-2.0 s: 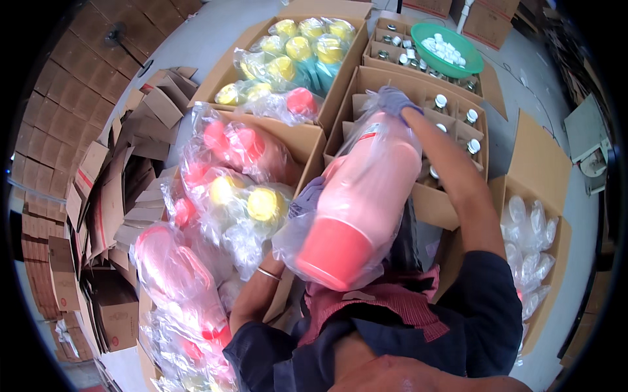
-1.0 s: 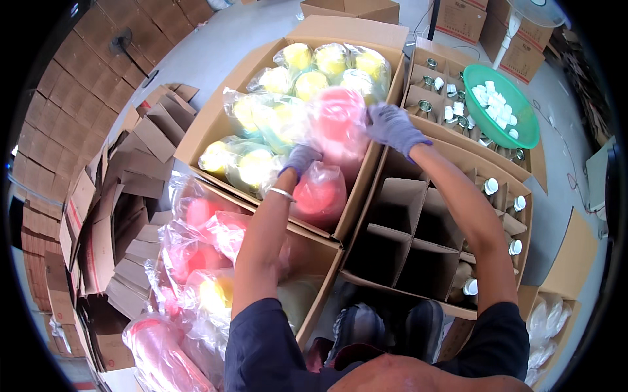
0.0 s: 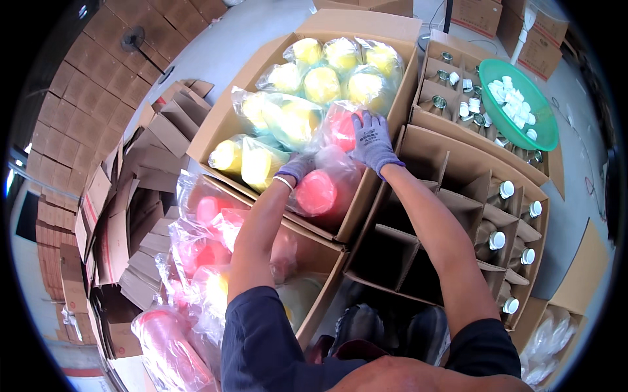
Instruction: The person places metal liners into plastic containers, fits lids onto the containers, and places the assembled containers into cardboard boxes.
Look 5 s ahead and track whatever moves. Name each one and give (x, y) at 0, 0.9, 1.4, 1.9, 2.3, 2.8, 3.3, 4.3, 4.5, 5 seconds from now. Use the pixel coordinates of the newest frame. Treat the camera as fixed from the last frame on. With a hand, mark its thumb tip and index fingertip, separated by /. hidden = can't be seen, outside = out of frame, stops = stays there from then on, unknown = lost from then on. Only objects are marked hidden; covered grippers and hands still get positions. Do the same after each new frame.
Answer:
pink plastic thermos in a clear bag: (342, 125) (357, 152) stops
teal plastic thermos in a clear bag: (263, 165) (217, 207) (204, 211) (250, 287) (383, 375) (395, 351) (397, 379) stops
round yellow lid with black center: hidden hidden hidden hidden (407, 306) (427, 286) (422, 327) (435, 333) (452, 265) (440, 251)
shiny metal liner with white cap: (474, 299) (474, 299) (474, 299) (474, 299) (474, 299) (474, 299) (474, 299) (474, 299) (474, 299) (508, 314)
left hand: (315, 162)/(323, 149) (253, 209)/(258, 172) (248, 221)/(234, 191) (176, 290)/(189, 266) (332, 309)/(350, 276) (302, 286)/(335, 274) (359, 292)/(408, 290) (322, 380)/(385, 316) (434, 298)/(425, 259) (409, 293)/(423, 269)
right hand: (349, 148)/(356, 114) (324, 273)/(304, 250) (326, 216)/(335, 191) (389, 219)/(397, 170) (420, 354)/(457, 317) (470, 350)/(468, 325) (463, 372)/(463, 360) (497, 321)/(478, 288) (486, 261)/(474, 243) (512, 295)/(532, 278)

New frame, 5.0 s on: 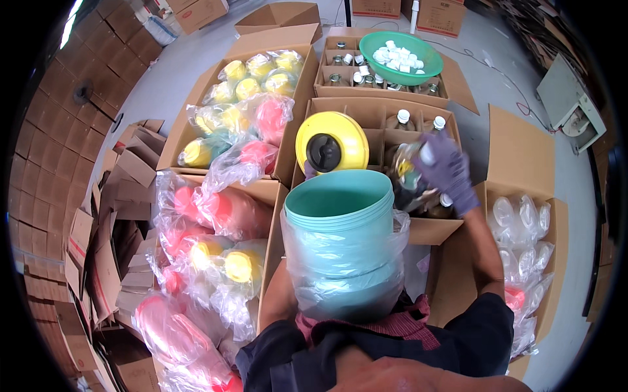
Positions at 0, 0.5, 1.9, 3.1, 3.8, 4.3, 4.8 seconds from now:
teal plastic thermos in a clear bag: (343, 247) (343, 247) (348, 258) (371, 274) (346, 277) (330, 283) (333, 267)
round yellow lid with black center: (332, 145) (240, 125) (349, 190) (371, 185) (355, 190) (336, 195) (337, 189)
shiny metal liner with white cap: (414, 171) (319, 109) hidden hidden hidden hidden hidden
left hand: (314, 168)/(325, 159) (292, 133)/(310, 122) (317, 191)/(330, 183) (404, 309)/(408, 264) (315, 272)/(324, 247) (337, 215)/(327, 206) (310, 232)/(306, 203)
right hand: (414, 161)/(423, 142) (370, 163)/(349, 136) (382, 178)/(372, 182) (368, 196)/(387, 191) (366, 186)/(358, 180) (349, 173)/(335, 179) (365, 160)/(340, 167)

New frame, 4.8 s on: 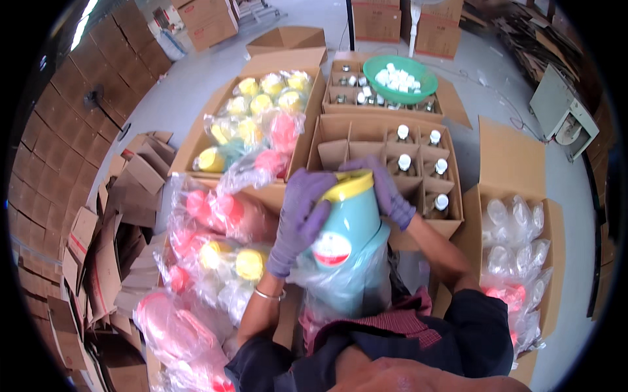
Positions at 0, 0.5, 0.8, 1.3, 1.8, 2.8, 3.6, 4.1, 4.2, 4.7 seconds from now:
teal plastic thermos in a clear bag: (345, 245) (335, 282) (332, 262) (223, 251) (242, 216) (261, 222) (261, 217) stops
round yellow lid with black center: (345, 182) (324, 206) (366, 172) hidden hidden hidden hidden hidden hidden hidden
pink plastic thermos in a clear bag: (242, 216) (242, 216) (242, 216) (242, 216) (242, 216) (225, 214) (207, 207) (348, 226) (345, 244) (356, 241)
round red lid with black center: hidden hidden hidden hidden hidden hidden hidden (345, 125) (336, 174) (349, 178)
left hand: (326, 212)/(323, 186) (312, 180)/(305, 170) (267, 232)/(261, 212) (252, 288)/(254, 281) (283, 235)/(281, 227) (226, 223)/(225, 222) (227, 230)/(221, 228) (308, 268)/(308, 256) (306, 249)/(307, 244) (283, 163)/(305, 157)
right hand: (369, 158)/(347, 167) (352, 239)/(343, 183) (383, 182)/(383, 182) (252, 195)/(245, 192) (248, 219)/(237, 204) (271, 228)/(277, 215) (274, 229)/(277, 209) (365, 137)/(347, 140) (367, 166)/(357, 155) (420, 238)/(413, 221)

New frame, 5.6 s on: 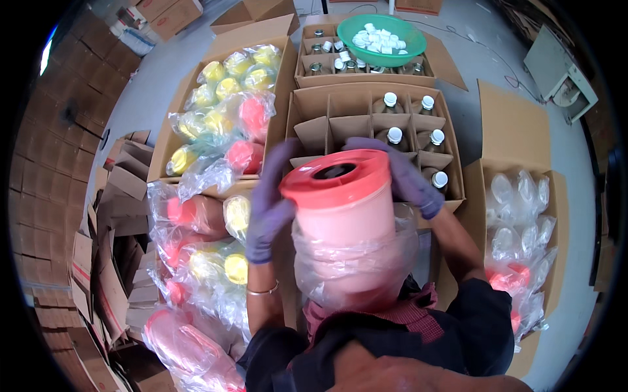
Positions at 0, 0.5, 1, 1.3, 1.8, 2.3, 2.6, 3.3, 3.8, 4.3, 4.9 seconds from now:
pink plastic thermos in a clear bag: (348, 238) (352, 234) (352, 234) (352, 234) (352, 234) (347, 239) (348, 245) (355, 244) (345, 266) (353, 260) (357, 253)
round red lid with black center: (336, 175) (322, 131) (285, 103) (238, 141) (264, 180) (338, 167) (340, 184) (325, 187) (317, 228) (339, 198) (346, 187)
shiny metal liner with white cap: (392, 137) (391, 143) (359, 102) (331, 80) (335, 175) hidden hidden hidden hidden hidden hidden
left hand: (280, 196)/(279, 157) (303, 135)/(307, 138) (335, 106)/(351, 102) (305, 118)/(322, 109) (309, 199)/(301, 186) (324, 192)/(316, 163) (310, 186)/(318, 180) (301, 155)/(329, 166) (300, 185)/(325, 170) (318, 234)/(308, 186) (289, 178)/(320, 179)
right hand: (384, 143)/(358, 142) (390, 153)/(388, 134) (371, 140)/(358, 116) (361, 84)/(381, 34) (349, 152)/(337, 155) (384, 126)/(344, 131) (368, 165)/(364, 172) (330, 183)/(334, 177) (358, 248)/(332, 224) (351, 238)/(352, 202) (383, 169)/(381, 184)

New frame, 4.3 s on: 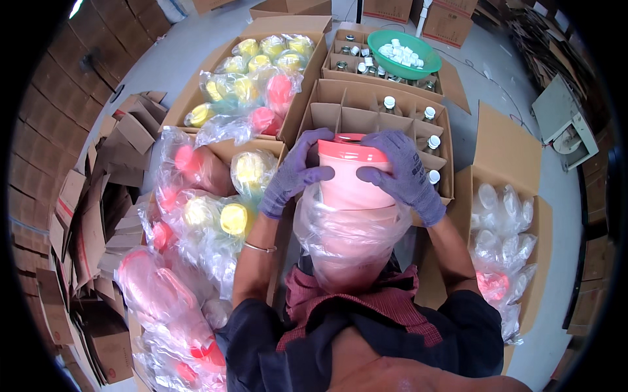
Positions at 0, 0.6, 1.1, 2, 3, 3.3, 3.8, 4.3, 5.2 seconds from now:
pink plastic thermos in a clear bag: (351, 216) (353, 215) (348, 221) (329, 224) (180, 108) (203, 96) (236, 117) (233, 119) (232, 123)
round red lid with black center: (353, 148) (356, 149) (353, 161) (334, 147) hidden hidden hidden hidden hidden
left hand: (332, 171)/(329, 136) (313, 128)/(338, 136) (326, 148)/(347, 150) (295, 165)/(299, 150) (172, 147)/(163, 138) (179, 111)/(174, 107) (216, 127)/(213, 128) (227, 110)/(220, 99) (253, 146)/(250, 146)
right hand: (360, 176)/(366, 146) (391, 137)/(386, 151) (378, 186)/(382, 160) (377, 149)/(364, 133) (257, 91)/(252, 81) (259, 142)/(254, 133) (272, 131)/(271, 127) (265, 134)/(265, 129) (254, 116)/(260, 108)

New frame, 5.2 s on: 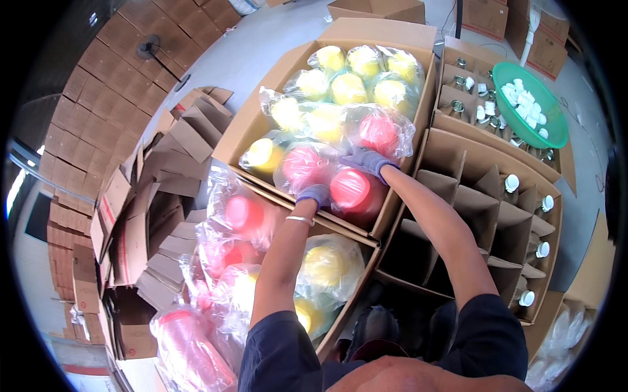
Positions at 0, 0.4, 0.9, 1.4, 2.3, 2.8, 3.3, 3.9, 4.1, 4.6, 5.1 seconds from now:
teal plastic thermos in a clear bag: (327, 124) (327, 124) (321, 130) (308, 116) (271, 193) (431, 336) (439, 351) (435, 348) (436, 332) stops
round yellow lid with black center: hidden hidden hidden hidden hidden (454, 268) (475, 290) (465, 303) (469, 290) (449, 194) (439, 174)
shiny metal liner with white cap: (508, 185) (508, 185) (508, 185) (508, 185) (508, 185) (508, 185) (508, 185) (508, 185) (508, 185) (514, 184) (533, 188)
left hand: (329, 204)/(324, 199) (318, 181)/(314, 173) (354, 163)/(344, 144) (347, 153)/(346, 141) (305, 262)/(313, 252) (339, 294)/(356, 278) (426, 252)/(465, 272) (424, 325)/(437, 295) (401, 379)/(430, 325) (450, 211)/(445, 201) (446, 197)/(466, 193)
right hand: (334, 168)/(343, 151) (317, 186)/(326, 166) (339, 173)/(340, 170) (333, 174)/(338, 170) (392, 149)/(395, 136) (487, 310)/(471, 284) (503, 351)/(523, 323) (511, 335)/(506, 289) (521, 289)/(516, 258) (497, 178)/(501, 156) (533, 187)/(540, 163)

